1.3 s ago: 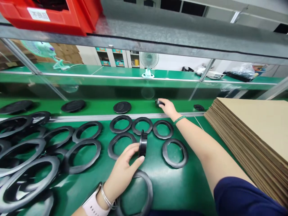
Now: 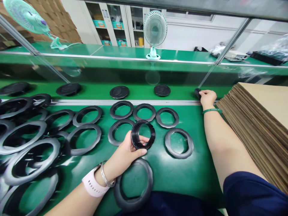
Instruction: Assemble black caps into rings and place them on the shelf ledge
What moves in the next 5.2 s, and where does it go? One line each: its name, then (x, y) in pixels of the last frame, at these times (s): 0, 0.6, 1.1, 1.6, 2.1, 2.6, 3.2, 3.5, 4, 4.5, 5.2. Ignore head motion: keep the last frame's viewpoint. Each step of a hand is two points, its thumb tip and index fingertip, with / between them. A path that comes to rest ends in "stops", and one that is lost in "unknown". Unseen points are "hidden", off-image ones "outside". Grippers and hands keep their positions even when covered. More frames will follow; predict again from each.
black plastic ring: (143, 135) (146, 138) (145, 133) (149, 137) (149, 135) (151, 135) (150, 136) (151, 136) (151, 137) stops
black round cap: (198, 93) (156, 138) (153, 132) (150, 137) (151, 136) (152, 136) (151, 136) (152, 137) stops
left hand: (147, 147)/(143, 137) (150, 148)/(144, 135) (148, 147)/(142, 134) (151, 150)/(145, 135) (152, 149)/(145, 133) (152, 150)/(144, 134) (152, 151)/(144, 136) (152, 152)/(144, 136) (152, 151)/(144, 137) (153, 153)/(145, 138) (152, 154)/(143, 135)
right hand: (200, 93)/(200, 93) (159, 132)/(160, 132) (157, 133)/(156, 133) (151, 139)/(149, 137) (153, 137)/(151, 137) (152, 138)/(151, 141) (152, 140)/(150, 141) (153, 140)/(151, 141) (155, 139)/(146, 131) (154, 139)/(147, 133) (156, 129)/(154, 125)

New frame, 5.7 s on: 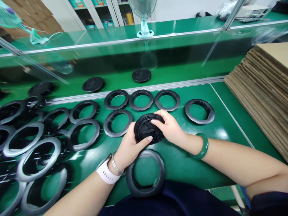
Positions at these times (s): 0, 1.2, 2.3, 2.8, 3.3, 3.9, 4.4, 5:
black plastic ring: (149, 128) (148, 130) (150, 115) (175, 69) (166, 68) stops
black round cap: (149, 128) (148, 131) (150, 115) (175, 69) (166, 67) stops
black plastic ring: (146, 173) (146, 173) (151, 162) (157, 147) (155, 150) stops
left hand: (151, 136)/(144, 123) (146, 132)/(143, 127) (152, 188)/(160, 158) (147, 165)/(159, 154) (141, 172)/(144, 148) (54, 97)/(48, 96) unknown
right hand: (152, 120)/(153, 118) (148, 133)/(150, 121) (158, 107)/(159, 107) (175, 74)/(174, 68) (151, 118)/(149, 109) (156, 120)/(151, 117) (156, 118)/(152, 117) (155, 118)/(150, 117)

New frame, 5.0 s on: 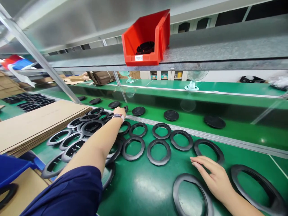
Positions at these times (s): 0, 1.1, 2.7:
black plastic ring: (122, 110) (165, 181) (190, 193)
black plastic ring: hidden (192, 167) (184, 166)
left hand: (128, 112)/(125, 110) (162, 213)/(177, 208) (178, 170)/(186, 178)
right hand: (196, 163)/(191, 160) (198, 156)/(195, 150) (195, 181)/(193, 166)

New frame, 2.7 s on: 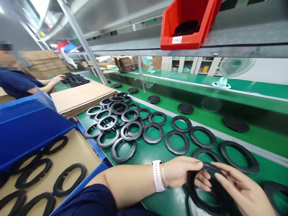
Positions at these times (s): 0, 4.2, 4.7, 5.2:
black plastic ring: (209, 187) hidden hidden (209, 163)

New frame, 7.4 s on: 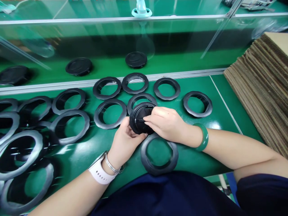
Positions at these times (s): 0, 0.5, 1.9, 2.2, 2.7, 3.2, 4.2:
black plastic ring: (144, 119) (143, 119) (143, 117) (144, 125) (144, 127) (142, 126) (188, 44)
black round cap: (144, 119) (144, 119) (143, 119) (144, 125) (144, 128) (142, 127) (188, 45)
left hand: (149, 133)/(139, 121) (149, 133)/(139, 121) (150, 134)/(135, 119) (146, 133)/(136, 118) (142, 133)/(134, 120) (139, 130)/(133, 120) (144, 134)/(146, 121)
right hand: (149, 121)/(147, 122) (148, 121)/(147, 122) (151, 111)/(149, 99) (147, 113)/(147, 111) (146, 117)/(150, 116) (144, 129)/(142, 113) (185, 47)/(190, 41)

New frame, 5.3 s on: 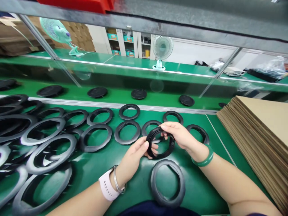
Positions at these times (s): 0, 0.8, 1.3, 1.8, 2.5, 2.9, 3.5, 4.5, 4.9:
black plastic ring: (168, 183) (176, 148) (177, 144) stops
black plastic ring: (160, 143) (141, 129) (151, 141) (154, 146) (157, 144) (154, 139) (148, 143) stops
black round cap: (222, 105) (222, 105) (222, 105) (211, 104) (197, 102) (176, 114) (154, 142) stops
left hand: (149, 141)/(154, 140) (145, 141)/(140, 138) (155, 154)/(148, 151) (157, 159)/(149, 155) (157, 160)/(151, 151) (157, 154)/(149, 147) (154, 157)/(147, 140) (153, 158)/(146, 145) (152, 160)/(144, 148)
right hand: (161, 125)/(158, 131) (178, 139)/(182, 139) unknown

